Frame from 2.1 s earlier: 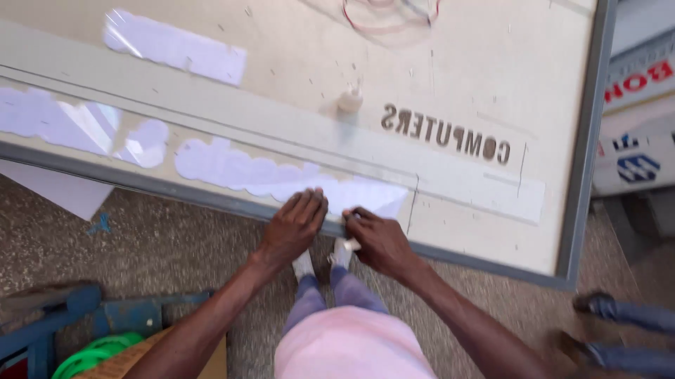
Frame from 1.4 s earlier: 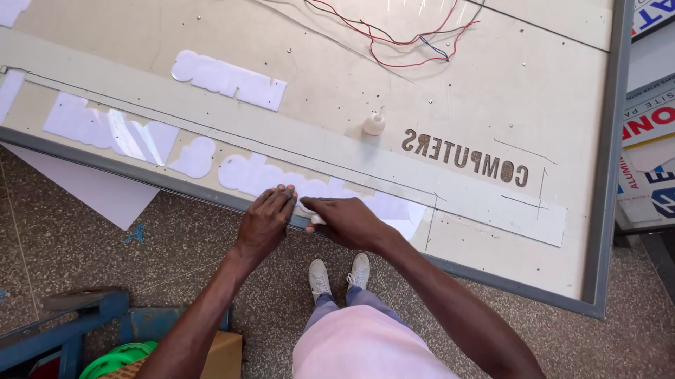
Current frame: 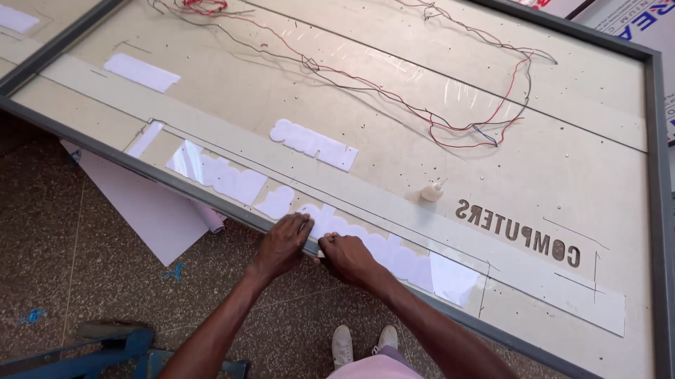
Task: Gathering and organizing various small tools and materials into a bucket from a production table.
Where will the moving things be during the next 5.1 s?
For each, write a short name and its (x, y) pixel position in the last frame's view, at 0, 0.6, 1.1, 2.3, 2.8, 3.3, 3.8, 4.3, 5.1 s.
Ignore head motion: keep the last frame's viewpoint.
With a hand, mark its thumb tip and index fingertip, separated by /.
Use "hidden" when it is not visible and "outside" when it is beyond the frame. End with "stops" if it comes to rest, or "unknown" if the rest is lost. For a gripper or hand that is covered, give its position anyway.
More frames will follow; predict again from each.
slim white glue bottle: (321, 254) hidden hidden (377, 263) (394, 266) (392, 268) (411, 273) (410, 277) (444, 212)
left hand: (297, 243)/(312, 223) (280, 245)/(303, 216) (273, 240)/(301, 213) (328, 245)/(342, 226) (308, 246)/(336, 222) (341, 253)/(362, 235) (335, 260)/(364, 234) (352, 264)/(387, 245) (382, 294)/(395, 258)
right hand: (325, 261)/(326, 247) (314, 245)/(328, 240) (320, 246)/(322, 235) (371, 266)/(372, 248) (391, 267)/(391, 250) (393, 275)/(389, 254) (408, 279)/(410, 268) (407, 282)/(408, 263) (428, 214)/(444, 194)

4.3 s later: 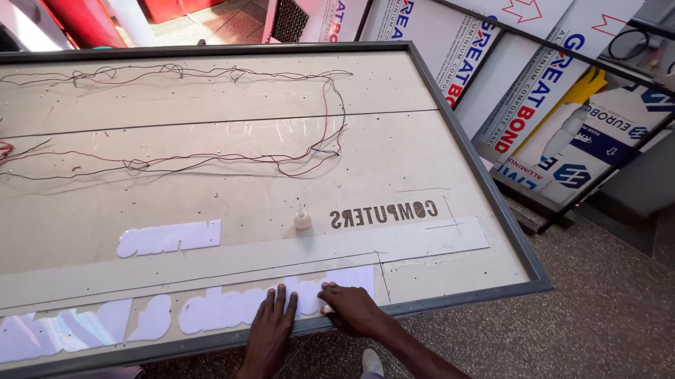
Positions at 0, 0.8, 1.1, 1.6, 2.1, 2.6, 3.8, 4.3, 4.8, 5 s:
round translucent glue bottle: (303, 221) (303, 221) (296, 225) (265, 286) outside outside outside hidden hidden hidden
slim white glue bottle: (327, 308) (324, 233) (304, 222) (278, 274) outside outside outside hidden hidden hidden
left hand: (276, 331)/(296, 293) (310, 342)/(306, 300) (317, 300)/(309, 283) (273, 295)/(259, 282) outside outside outside outside unknown
right hand: (326, 316)/(319, 298) (312, 244)/(317, 219) (288, 231)/(300, 212) (255, 290)/(256, 294) outside outside outside unknown

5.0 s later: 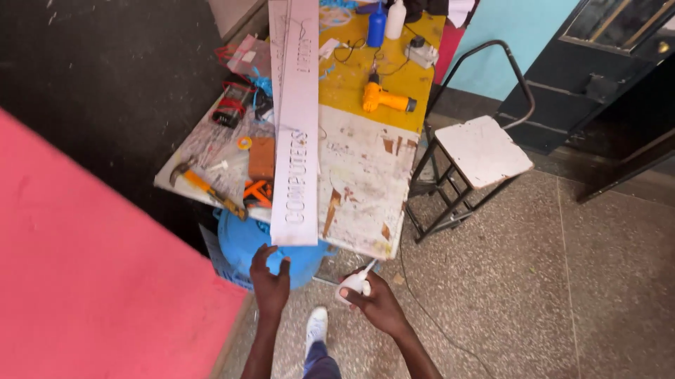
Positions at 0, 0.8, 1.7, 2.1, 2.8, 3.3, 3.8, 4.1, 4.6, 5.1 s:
round translucent glue bottle: (351, 287) (394, 196) (339, 134) (352, 151) (384, 213) (469, 288) (554, 330) (601, 325) outside outside
slim white glue bottle: (366, 287) hidden (351, 146) hidden hidden (484, 303) (557, 344) (601, 336) outside outside
white COMPUTERS stencil strip: (298, 118) (343, 115) (342, 91) (342, 91) (342, 91) (342, 91) hidden hidden hidden hidden
white 'Quality is our Priority' stencil strip: (277, 68) (291, 83) (303, 77) (311, 84) (294, 91) (294, 91) hidden hidden hidden hidden
left hand: (288, 258)/(279, 247) (321, 177)/(309, 167) (306, 141)/(311, 145) (322, 155)/(313, 149) (380, 236)/(383, 224) (451, 273)/(458, 269) (554, 293)/(554, 302) (626, 299)/(618, 314) outside outside
right hand: (342, 289)/(341, 281) (375, 193)/(395, 198) (339, 121)/(338, 129) (354, 141)/(351, 152) (377, 213)/(384, 210) (458, 290)/(463, 279) (541, 329)/(549, 317) (591, 323)/(601, 322) outside outside

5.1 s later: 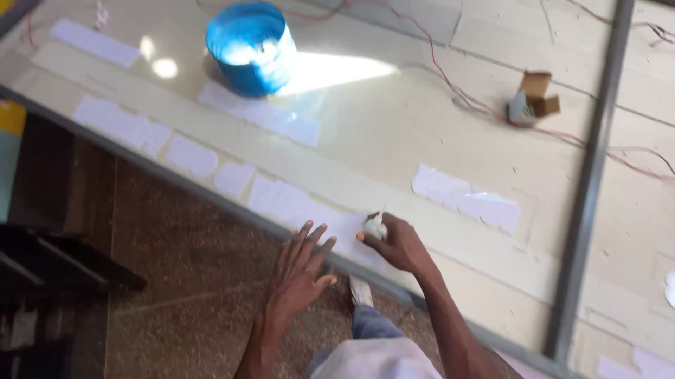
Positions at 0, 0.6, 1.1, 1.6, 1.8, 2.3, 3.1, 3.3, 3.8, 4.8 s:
round translucent glue bottle: (372, 227) (322, 204) (309, 141) (289, 124) (242, 86) (243, 111) (249, 106) (250, 104) (254, 97) (255, 97)
slim white glue bottle: (382, 232) (331, 207) hidden hidden hidden (251, 121) (259, 116) (261, 115) (263, 109) (263, 109)
blue plastic bucket of tools: (251, 48) (251, 48) (251, 48) (251, 48) (262, 53) (265, 76) (286, 86) (287, 81) (281, 78) (282, 78)
left hand: (335, 277)/(335, 239) (279, 230)/(295, 204) (228, 116)/(216, 92) (209, 75)/(206, 69) (211, 44)/(201, 43) (213, 85)/(208, 62) (245, 71)/(247, 58) (306, 88)/(313, 87) (274, 78)/(280, 75) (276, 67)/(290, 55)
right hand: (359, 236)/(367, 229) (308, 206)/(334, 216) (288, 132)/(317, 136) (273, 114)/(291, 119) (228, 86)/(239, 82) (234, 116)/(239, 107) (238, 109)/(250, 110) (242, 105)/(254, 104) (246, 98)/(256, 93) (246, 98)/(256, 92)

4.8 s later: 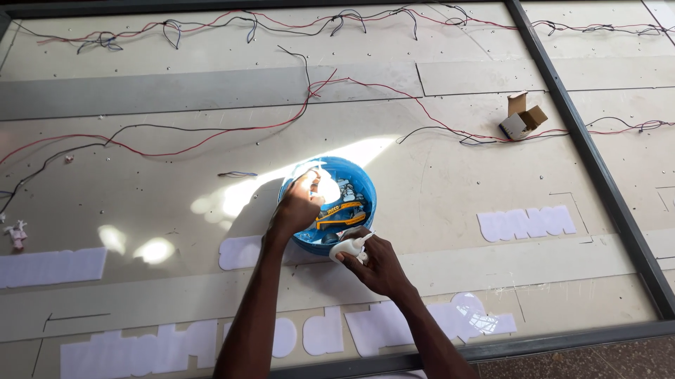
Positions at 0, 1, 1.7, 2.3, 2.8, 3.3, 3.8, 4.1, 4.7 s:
round translucent glue bottle: (346, 249) (326, 205) (341, 209) (366, 208) (384, 205) stops
slim white glue bottle: (362, 257) (339, 208) hidden hidden hidden (362, 219) (355, 220) (354, 221) (350, 223)
blue plastic bucket of tools: (328, 204) (328, 210) (337, 227) (376, 238) (386, 239) stops
left hand: (317, 196)/(318, 175) (281, 217)/(275, 198) (298, 246)/(296, 221) (333, 250)/(330, 227) (345, 249)/(334, 222) (339, 234)/(332, 217) stops
right hand: (336, 255)/(340, 242) (314, 216)/(319, 199) (351, 223)/(345, 198) (352, 238)/(346, 215) (359, 231)/(352, 214) (341, 221)/(346, 214) (351, 234)/(353, 212) (358, 244)/(347, 229) (368, 244)/(363, 231)

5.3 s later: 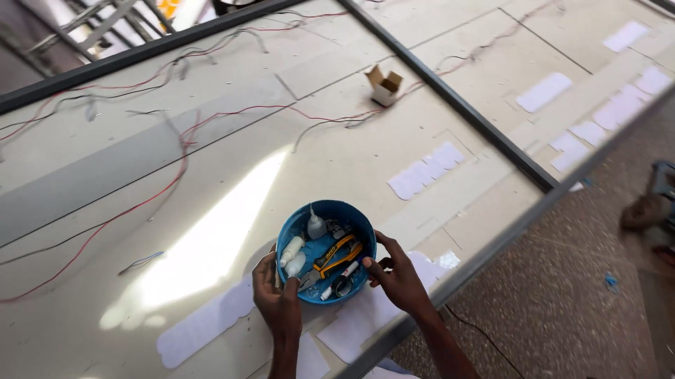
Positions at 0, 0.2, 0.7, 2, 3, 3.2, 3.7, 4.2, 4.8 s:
round translucent glue bottle: (315, 225) (345, 222) (392, 153) (356, 109) stops
slim white glue bottle: (291, 251) (318, 244) (371, 174) (336, 124) stops
blue plastic bucket of tools: (326, 252) (355, 252) (409, 175) (362, 123) stops
small cardboard box of screws: (384, 88) (384, 88) (384, 88) (407, 120) (419, 125) (417, 125) (418, 126) (412, 128) (410, 124)
left hand: (296, 279)/(274, 255) (324, 276)/(305, 247) (382, 201)/(361, 179) (408, 120)/(396, 117) (411, 128)/(419, 121) (413, 128)/(421, 121) (420, 135)/(420, 123) (427, 137)/(429, 131) (419, 136)/(422, 132)
right hand: (364, 260)/(371, 231) (385, 263)/(396, 231) (441, 184)/(441, 160) (412, 129)/(416, 102) (432, 120)/(433, 107) (430, 124)/(424, 120) (430, 126)/(426, 125) (424, 131)/(420, 128) (426, 127)/(420, 125)

